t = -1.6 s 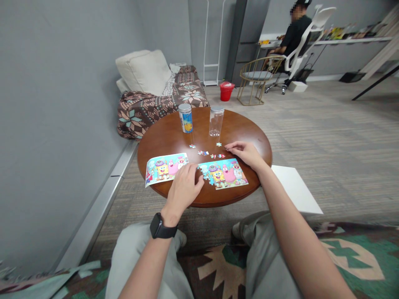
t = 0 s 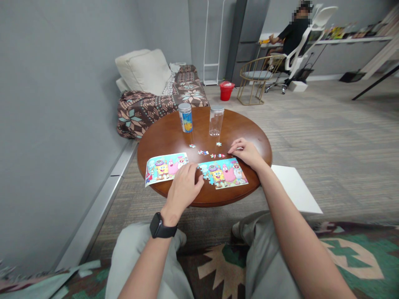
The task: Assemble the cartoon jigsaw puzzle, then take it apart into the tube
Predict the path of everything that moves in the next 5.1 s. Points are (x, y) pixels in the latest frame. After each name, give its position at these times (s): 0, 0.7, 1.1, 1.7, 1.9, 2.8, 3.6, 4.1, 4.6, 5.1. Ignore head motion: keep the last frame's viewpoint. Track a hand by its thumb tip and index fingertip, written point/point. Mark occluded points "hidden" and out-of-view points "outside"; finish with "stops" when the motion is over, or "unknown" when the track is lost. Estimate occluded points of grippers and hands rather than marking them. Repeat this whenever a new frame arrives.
right hand: (228, 151)/(228, 153) (231, 152)/(229, 154) (228, 151)/(227, 152) (230, 151)/(228, 147) stops

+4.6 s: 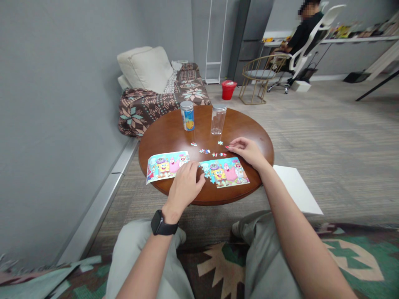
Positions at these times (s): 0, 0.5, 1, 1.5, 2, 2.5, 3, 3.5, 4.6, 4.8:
right hand: (228, 149)/(231, 146) (227, 148)/(232, 146) (228, 151)/(231, 146) (228, 151)/(229, 146) (229, 147)/(227, 149) (227, 152)/(230, 149) (228, 152)/(229, 152) (229, 149)/(228, 146) (235, 153)/(226, 149) (231, 152)/(226, 150)

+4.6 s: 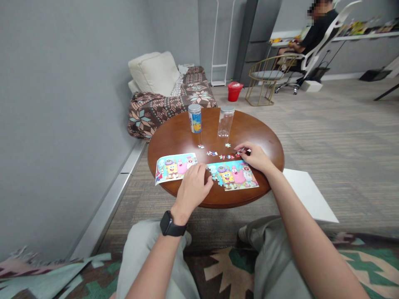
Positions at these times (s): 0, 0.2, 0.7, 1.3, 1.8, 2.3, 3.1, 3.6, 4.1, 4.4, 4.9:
right hand: (243, 155)/(234, 151) (239, 154)/(234, 152) (237, 154)/(237, 155) (237, 150)/(233, 150) (235, 154)/(235, 152) (236, 151)/(234, 150) (237, 149)/(234, 153) (235, 152)/(240, 154) (235, 151)/(237, 147) (234, 153)/(236, 150) (238, 149)/(239, 149)

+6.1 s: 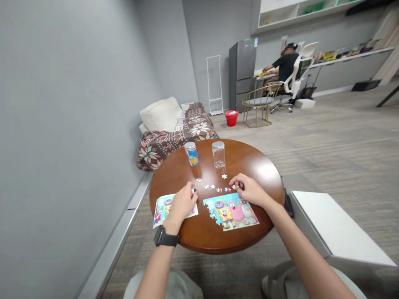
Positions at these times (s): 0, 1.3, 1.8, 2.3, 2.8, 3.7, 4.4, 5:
pale blue and pink jigsaw piece: (199, 179) (197, 186) (199, 186) (199, 187) (200, 191) stops
left hand: (193, 193)/(195, 190) (196, 195)/(202, 189) (197, 195)/(204, 191) (198, 195)/(202, 191) (198, 194)/(201, 190) (199, 195)/(201, 191) (198, 194)/(203, 191) (197, 195)/(200, 193)
right hand: (239, 189)/(230, 188) (236, 187)/(230, 187) (233, 186)/(229, 184) (231, 185)/(234, 185) (231, 185)/(230, 182) (232, 186)/(237, 185) (231, 185)/(230, 183) (235, 188)/(229, 183)

